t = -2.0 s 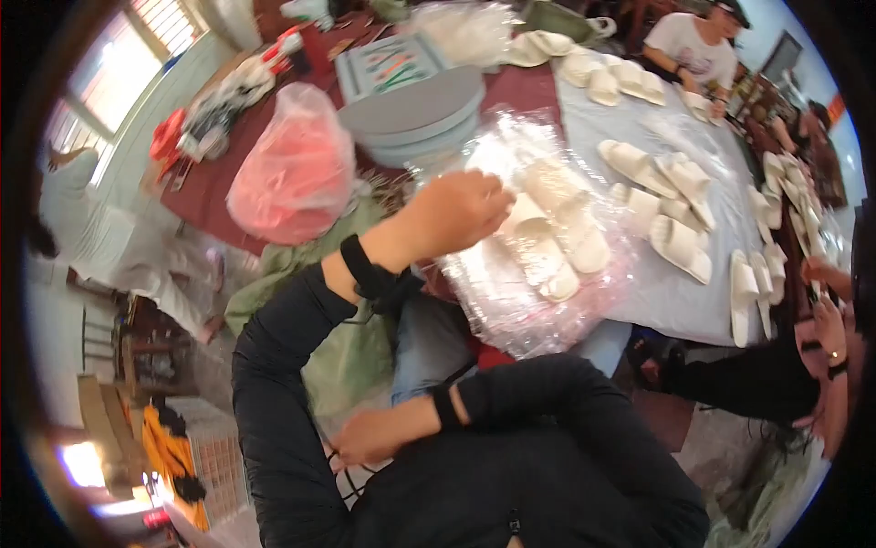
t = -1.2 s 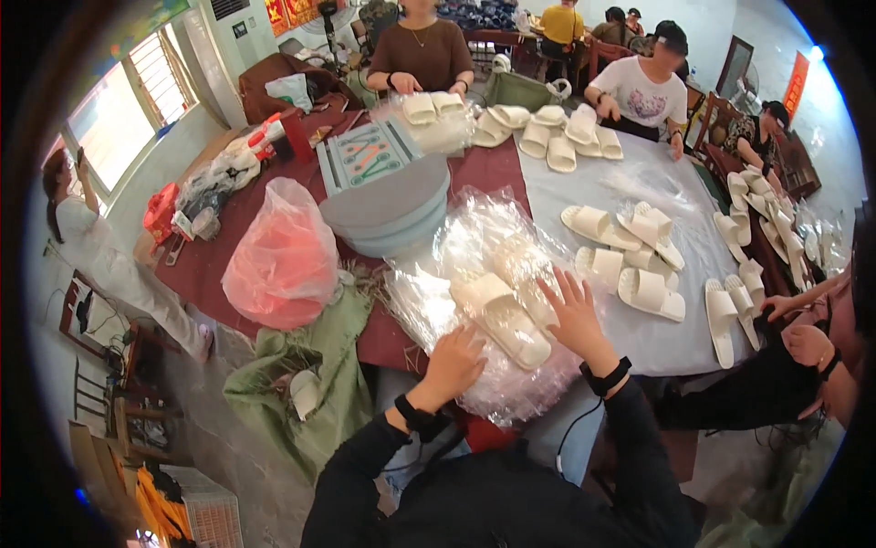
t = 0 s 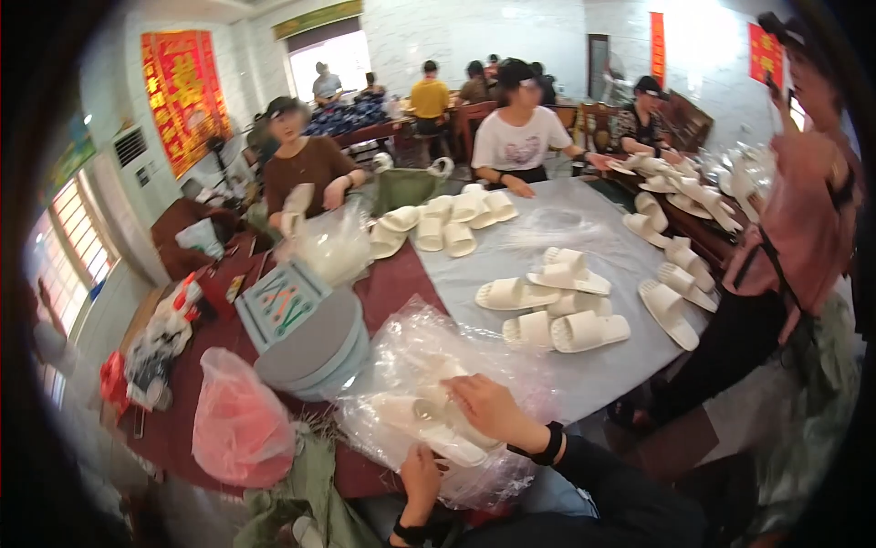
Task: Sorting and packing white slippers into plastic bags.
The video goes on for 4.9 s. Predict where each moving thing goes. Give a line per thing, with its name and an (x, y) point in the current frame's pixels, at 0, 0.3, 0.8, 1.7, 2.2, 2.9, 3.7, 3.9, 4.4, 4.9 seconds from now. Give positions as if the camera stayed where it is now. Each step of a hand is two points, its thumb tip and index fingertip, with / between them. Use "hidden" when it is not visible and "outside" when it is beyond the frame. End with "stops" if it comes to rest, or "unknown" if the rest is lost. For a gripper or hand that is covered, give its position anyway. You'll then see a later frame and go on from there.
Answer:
pair of white slippers in a clear plastic bag: (435, 415) (433, 412) (435, 415) (437, 406) (414, 414) (414, 421) (362, 467) (294, 528) (307, 527) outside
green woven sack: (294, 507) (294, 507) (294, 507) (294, 507) (294, 507) (294, 507) outside outside outside (307, 536)
left hand: (424, 445)/(435, 455) (401, 439)/(415, 441) (448, 451)/(456, 459) (440, 456)/(439, 450) (420, 454)/(437, 445) (440, 459)/(448, 452) (348, 538)/(329, 537) outside/(353, 539) outside outside
right hand: (456, 398)/(449, 386) (464, 464)/(446, 417) (457, 434)/(454, 416) (468, 428)/(472, 420) (452, 486)/(430, 450) (460, 476)/(442, 435) (437, 461)/(434, 418) (349, 525)/(337, 511) (334, 515)/(326, 501) (343, 534)/(341, 526)

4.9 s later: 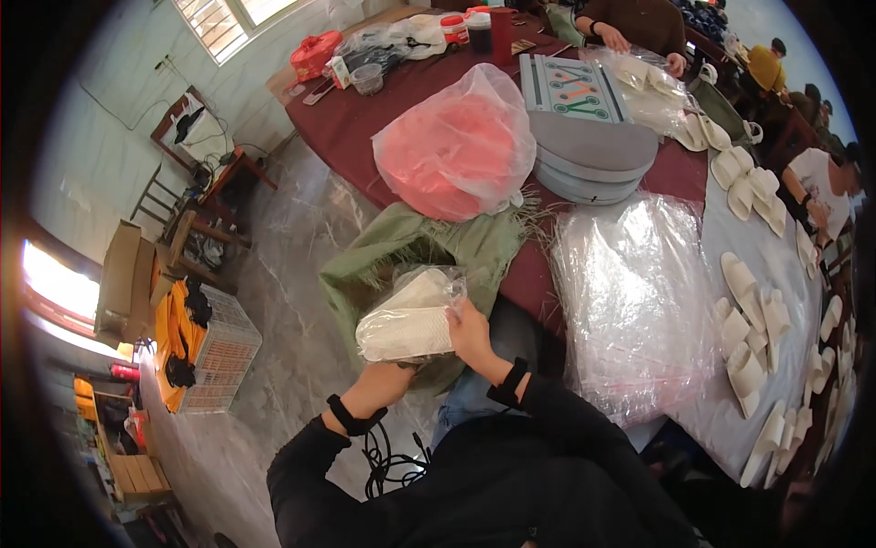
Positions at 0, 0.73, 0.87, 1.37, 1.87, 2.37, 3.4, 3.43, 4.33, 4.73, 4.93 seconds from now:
pair of white slippers in a clear plastic bag: (409, 319) (420, 297) (417, 296) (373, 286) (424, 296) (456, 294) stops
stack of clear plastic bags: (637, 304) (637, 304) (637, 304) (637, 304) (637, 304) (633, 296) (634, 295) (634, 296) (617, 307) (614, 313) (620, 318)
green woven sack: (411, 288) (410, 292) (407, 292) (387, 290) (434, 288) (421, 279) stops
left hand: (408, 379)/(408, 373) (412, 390)/(406, 374) (412, 368)/(399, 339) (354, 305)/(363, 283) (382, 251)/(370, 241) (572, 322)/(603, 310) (575, 229)/(552, 198) (573, 230)/(548, 200) (583, 275)/(557, 249) (581, 285)/(565, 269) (588, 291)/(567, 259)
right hand: (444, 314)/(449, 305) (423, 337)/(442, 319) (425, 358)/(450, 347) (439, 370)/(444, 367) (459, 360)/(461, 351) (607, 400)/(644, 343) (613, 388)/(601, 358) (608, 395)/(599, 361) (670, 281)/(691, 274) (673, 290)/(683, 297) (676, 301)/(685, 300)

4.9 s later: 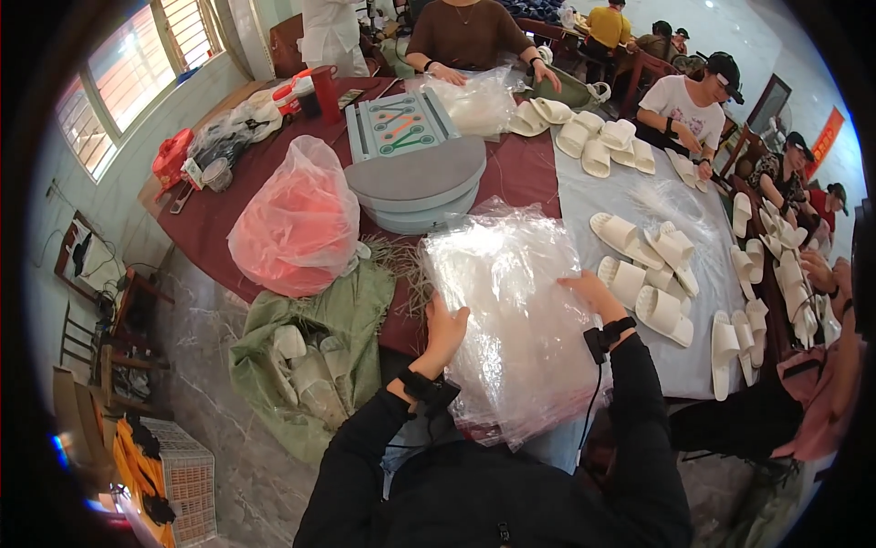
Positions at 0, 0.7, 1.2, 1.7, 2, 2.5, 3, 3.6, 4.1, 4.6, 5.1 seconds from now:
stack of clear plastic bags: (512, 319) (506, 308) (503, 309) (497, 308) (498, 309) (501, 305) stops
green woven sack: (308, 356) (308, 356) (308, 356) (301, 348) (302, 364) (308, 362) (280, 347) stops
left hand: (467, 309)/(437, 287) (457, 285)/(442, 270) (447, 286)/(433, 271) (408, 275)/(403, 265) (368, 301)/(357, 303) (359, 293)/(369, 272) (375, 222)/(380, 218) (357, 216)/(350, 222) (350, 204)/(371, 204) (360, 216)/(370, 219) (441, 241)/(415, 215)
right hand: (563, 281)/(574, 275) (553, 276)/(574, 262) (453, 265)/(457, 242) (449, 270)/(453, 238) (458, 266)/(457, 225) (460, 273)/(451, 240) (452, 281)/(456, 234) (431, 279)/(432, 231) (449, 279)/(453, 235) (451, 278)/(454, 233) (472, 261)/(467, 237)

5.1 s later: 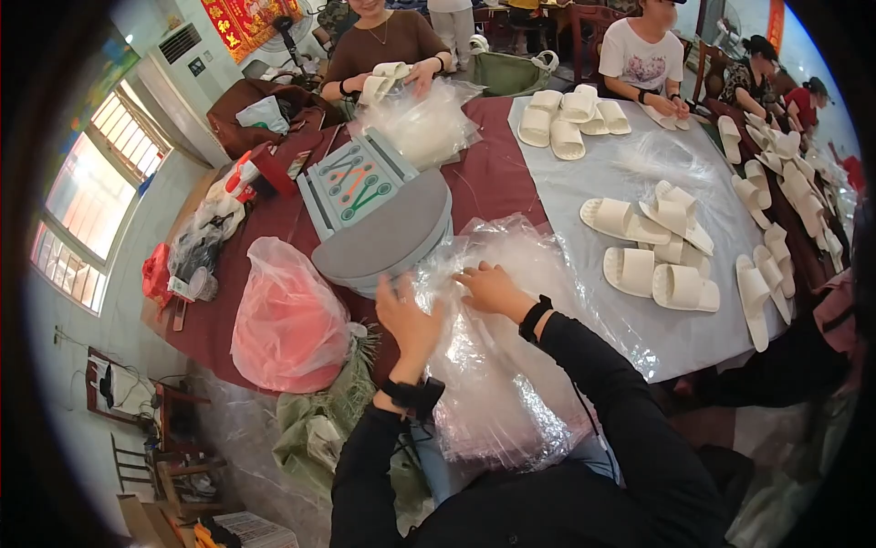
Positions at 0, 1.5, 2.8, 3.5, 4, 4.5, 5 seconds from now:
stack of clear plastic bags: (509, 340) (488, 343) (483, 339) (484, 334) (483, 327) (485, 325) (497, 330)
gray-blue machine with patterned top: (379, 219) (359, 218) (353, 215) (351, 213) (364, 220) (363, 223) (373, 222)
left hand: (423, 298)/(388, 280) (478, 334)/(466, 302) (444, 310)/(431, 289) (481, 328)/(462, 298) (490, 337)/(468, 303) (491, 345)/(467, 308) (487, 350)/(470, 314)
right hand: (464, 299)/(451, 277) (433, 216)/(428, 227) (418, 204)/(419, 216) (418, 204)/(420, 214) (425, 218)/(427, 229) (427, 219)/(431, 233) (457, 261)/(457, 246)

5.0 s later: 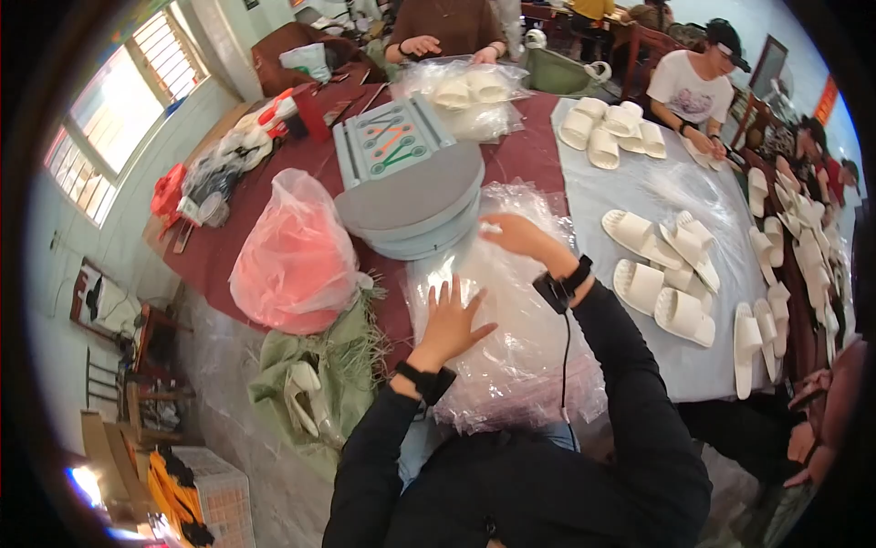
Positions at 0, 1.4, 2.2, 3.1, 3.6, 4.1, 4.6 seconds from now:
stack of clear plastic bags: (506, 312) (520, 305) (528, 310) stops
white slipper: (684, 316) (684, 316) (685, 317) (640, 329) (640, 347) (636, 336) (636, 344)
white slipper: (691, 248) (691, 248) (691, 248) (691, 248) (691, 248) (661, 300) (664, 307)
left hand: (490, 331)/(482, 292) (502, 376)/(510, 329) (496, 388)/(514, 354) (495, 388)/(515, 356) (493, 373)/(511, 346) unknown
right hand: (482, 238)/(485, 225) (562, 331)/(573, 310) (669, 317)/(686, 314) (648, 316)/(666, 306) (634, 320)/(670, 321) (637, 310)/(670, 304) (645, 316)/(643, 307)

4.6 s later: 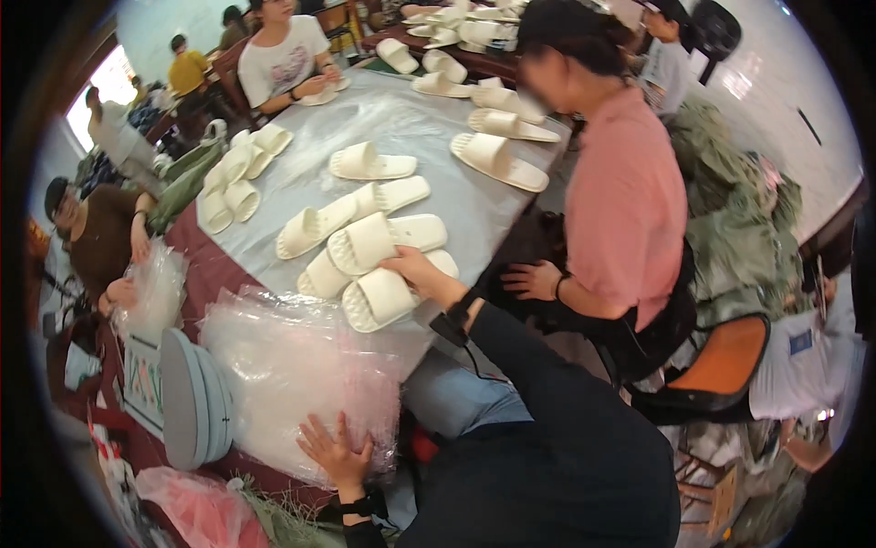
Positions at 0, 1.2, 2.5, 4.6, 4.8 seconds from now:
white slipper: (397, 290) (375, 277) (394, 261) (375, 274) (375, 274)
white slipper: (383, 240) (359, 233) (376, 223) (352, 229) (356, 220)
right hand: (379, 264)/(374, 259) (371, 255)/(382, 227) (392, 238)/(391, 219) (342, 191)/(350, 172) (368, 225)/(363, 201)

